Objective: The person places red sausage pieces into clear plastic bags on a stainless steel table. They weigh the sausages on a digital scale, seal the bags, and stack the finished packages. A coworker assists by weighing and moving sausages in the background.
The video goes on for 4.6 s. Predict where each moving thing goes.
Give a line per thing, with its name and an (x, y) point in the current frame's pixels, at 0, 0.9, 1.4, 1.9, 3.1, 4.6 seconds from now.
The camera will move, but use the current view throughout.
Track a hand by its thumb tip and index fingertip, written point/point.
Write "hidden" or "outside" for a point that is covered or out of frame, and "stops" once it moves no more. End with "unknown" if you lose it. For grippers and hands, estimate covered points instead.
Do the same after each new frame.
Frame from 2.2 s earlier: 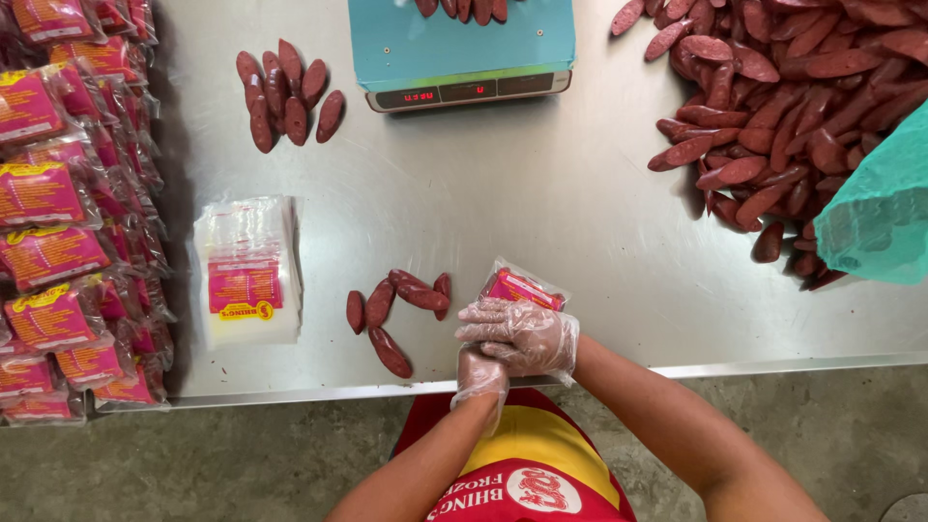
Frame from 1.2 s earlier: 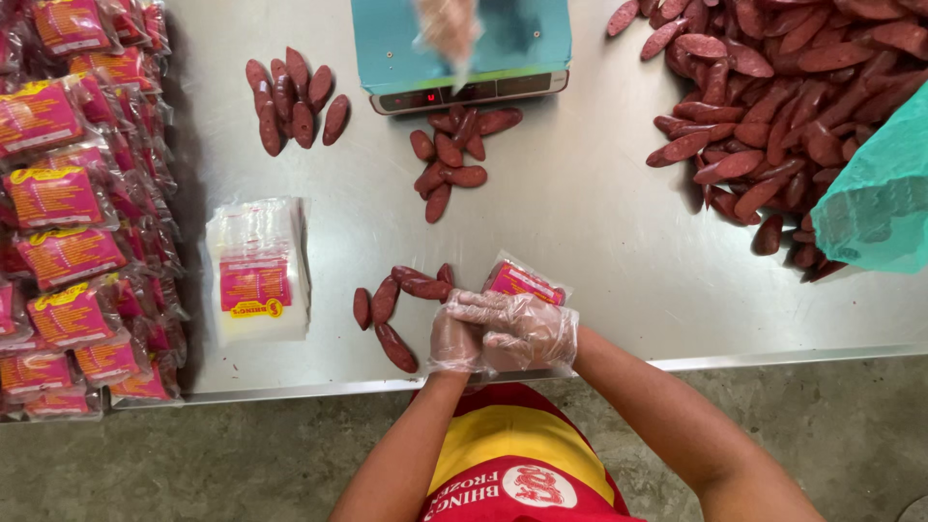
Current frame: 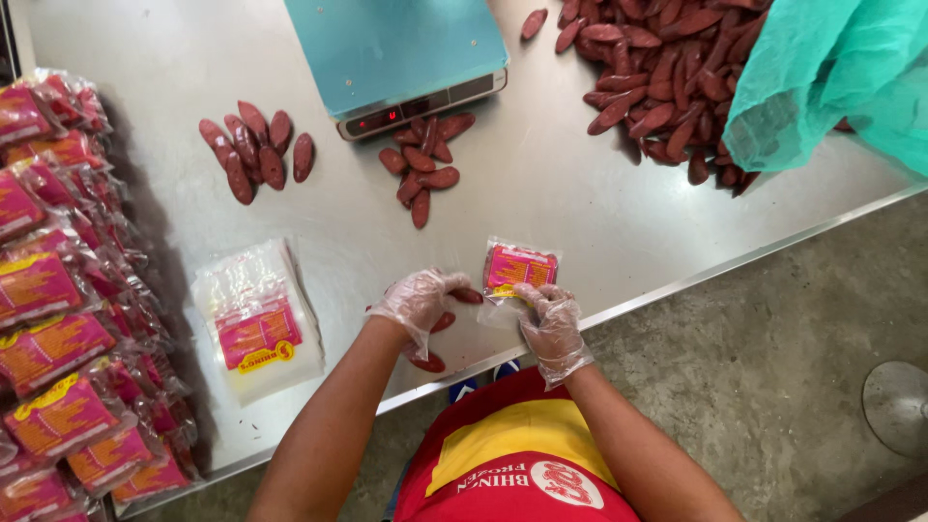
red sausage slice: (463, 293) (509, 346) hidden hidden hidden hidden
red sausage slice: (375, 334) (375, 334) (375, 334) (375, 334) (404, 350) hidden
left hand: (442, 345)/(470, 303) (495, 364)/(483, 363) (509, 334)/(505, 332) (505, 298)/(506, 296) (407, 358)/(385, 355) (387, 320)/(380, 299)
right hand: (525, 315)/(519, 290) (525, 321)/(515, 301) (527, 314)/(516, 293) (523, 319)/(510, 304) (517, 316)/(500, 293) (546, 318)/(535, 279)

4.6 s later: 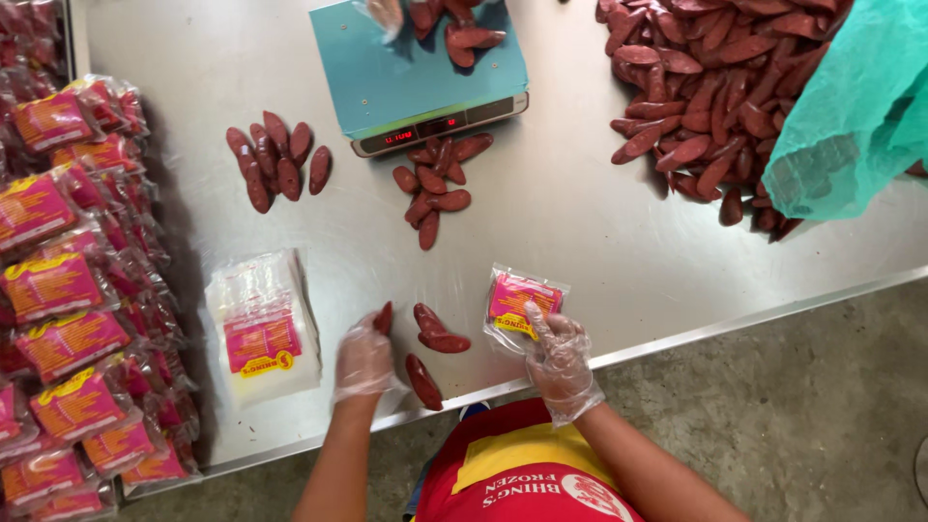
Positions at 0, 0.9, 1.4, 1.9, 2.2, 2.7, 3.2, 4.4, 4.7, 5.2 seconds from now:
red sausage slice: (423, 381) (423, 381) (409, 375) (502, 364) hidden hidden hidden hidden hidden hidden
red sausage slice: (444, 342) (444, 342) (444, 342) (444, 342) (444, 342) (451, 334) (445, 340) (491, 360) hidden hidden
red sausage slice: (429, 320) (429, 320) (429, 320) (429, 320) (429, 320) (429, 320) (429, 320) (429, 320) (429, 320) (386, 303)
left hand: (382, 330)/(378, 308) (515, 332)/(521, 333) (395, 384)/(401, 358) (491, 378)/(498, 355) (521, 340)/(526, 334) (449, 351)/(462, 334) (444, 350)/(446, 334) (484, 371)/(487, 352) (510, 330)/(513, 322) (412, 332)/(403, 317)
right hand: (538, 349)/(529, 309) (526, 349)/(515, 329) (529, 352)/(520, 320) (527, 356)/(520, 331) (528, 362)/(517, 339) (529, 354)/(520, 330) (526, 344)/(519, 321) (519, 344)/(510, 323) (525, 338)/(515, 321) (518, 345)/(518, 321)

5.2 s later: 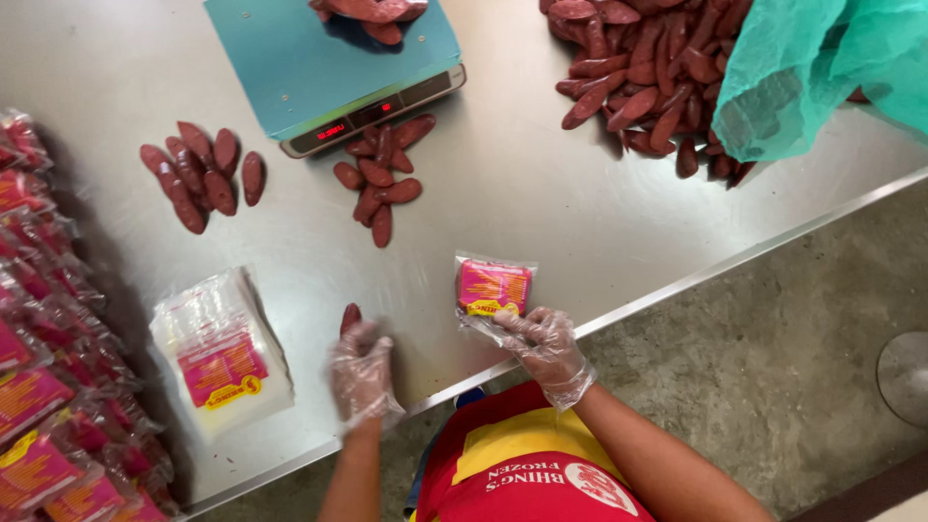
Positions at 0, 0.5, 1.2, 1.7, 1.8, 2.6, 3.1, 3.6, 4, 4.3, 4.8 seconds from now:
clear bag with pink and yellow label: (493, 290) (496, 287) (502, 291) (496, 294) (492, 295) (508, 325) (542, 308) (557, 340) (502, 363) (462, 375) (444, 362)
red sausage slice: (351, 323) (433, 346) hidden hidden hidden hidden hidden hidden hidden hidden hidden
left hand: (389, 344)/(377, 329) (425, 354)/(433, 348) (472, 315)/(474, 317) (464, 337)/(479, 300) (472, 334)/(480, 294) (475, 318)/(484, 311) (517, 288)/(516, 308) (549, 353)/(520, 259) (456, 304)/(488, 313) (431, 333)/(457, 323) (442, 375)/(448, 360)
right hand: (501, 342)/(497, 316) (499, 333)/(477, 310) (494, 341)/(477, 319) (525, 328)/(516, 310) (515, 332)/(518, 323) (541, 312)/(522, 304) (582, 282)/(529, 271) (567, 286)/(528, 302) (552, 328)/(495, 319) (468, 314)/(467, 305) (474, 360)/(477, 358)

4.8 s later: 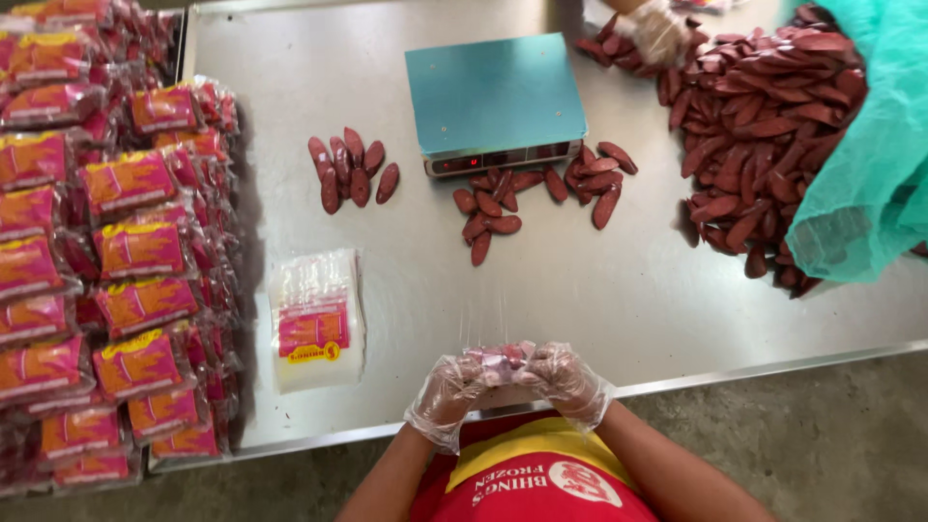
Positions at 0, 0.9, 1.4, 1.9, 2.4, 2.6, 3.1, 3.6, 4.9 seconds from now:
clear bag with pink and yellow label: (502, 364) (512, 352) (435, 365) (145, 113) (146, 121) stops
bunch of red sausage slices: (349, 170) (349, 170) (349, 170) (349, 170) (349, 170) (349, 170) (349, 171) (370, 216) (439, 352)
left hand: (494, 378)/(500, 368) (497, 368)/(498, 352) (448, 382)/(445, 365) (203, 165)/(225, 157) (158, 152)/(159, 136) (211, 135)/(209, 134) (385, 178)/(383, 161) (408, 212)/(393, 200) (390, 321)/(385, 308)
right hand: (518, 380)/(521, 379) (517, 357)/(505, 333) (479, 346)/(468, 342) (421, 327)/(426, 330) (425, 323)/(432, 325) (425, 321)/(430, 324) (425, 321)/(427, 321) (437, 331)/(434, 327) (449, 330)/(442, 310)

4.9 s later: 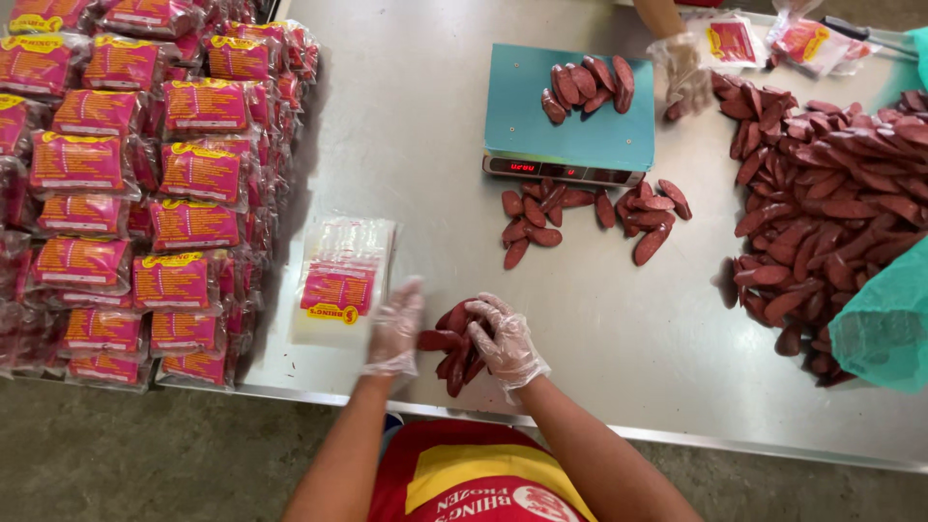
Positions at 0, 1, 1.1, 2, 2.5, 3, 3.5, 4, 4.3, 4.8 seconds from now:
clear bag with pink and yellow label: hidden (348, 295) (348, 294) (462, 319) (524, 297) (559, 315) (557, 347) (551, 345) (560, 351) (561, 357)
clear bag with pink and yellow label: hidden hidden hidden (450, 323) (484, 295) (482, 289) (345, 262) (349, 270) stops
red sausage slice: hidden hidden hidden hidden (423, 346) (423, 346) (423, 346) (431, 341) (422, 356) (517, 399)
left hand: (417, 303)/(414, 289) (365, 309)/(366, 306) (360, 308)/(360, 310) (448, 330)/(452, 324) (504, 340)/(499, 308) (474, 313)/(472, 286) (372, 303)/(348, 257) (431, 348)/(428, 326) (421, 363)/(415, 350) (510, 407)/(509, 393)
right hand: (474, 327)/(471, 306) (393, 366)/(387, 320) (397, 357)/(393, 319) (465, 314)/(462, 322) (549, 315)/(553, 297) (592, 324)/(582, 311) (575, 379)/(571, 366) (541, 367)/(539, 355) (549, 377)/(545, 357) (532, 377)/(529, 354)

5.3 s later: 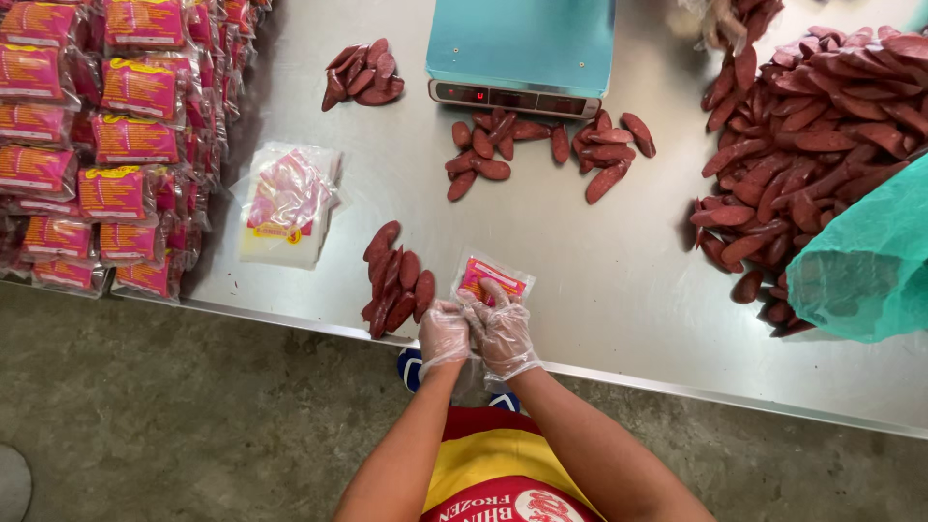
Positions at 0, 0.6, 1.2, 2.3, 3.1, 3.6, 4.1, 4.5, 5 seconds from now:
clear bag with pink and yellow label: (492, 289) (484, 292) (478, 288) (497, 290) (468, 300) stops
clear bag with pink and yellow label: (287, 190) (287, 190) (287, 190) (287, 190) (265, 305) (289, 307) stops
red sausage slice: (423, 294) (419, 296) (445, 341) hidden hidden hidden hidden hidden hidden
left hand: (461, 313)/(457, 311) (422, 324)/(415, 298) (437, 345)/(443, 342) (468, 317)/(481, 318) (279, 310)/(263, 290) (283, 276)/(274, 275) (296, 258)/(282, 259) (295, 245)/(278, 234) (281, 268)/(275, 261)
right hand: (469, 314)/(465, 292) (484, 314)/(473, 286) (478, 321)/(473, 288) (481, 324)/(473, 303) (418, 333)/(409, 298) (347, 280)/(384, 232) (356, 256)/(388, 217) (349, 229)/(382, 229) (337, 216)/(353, 211)

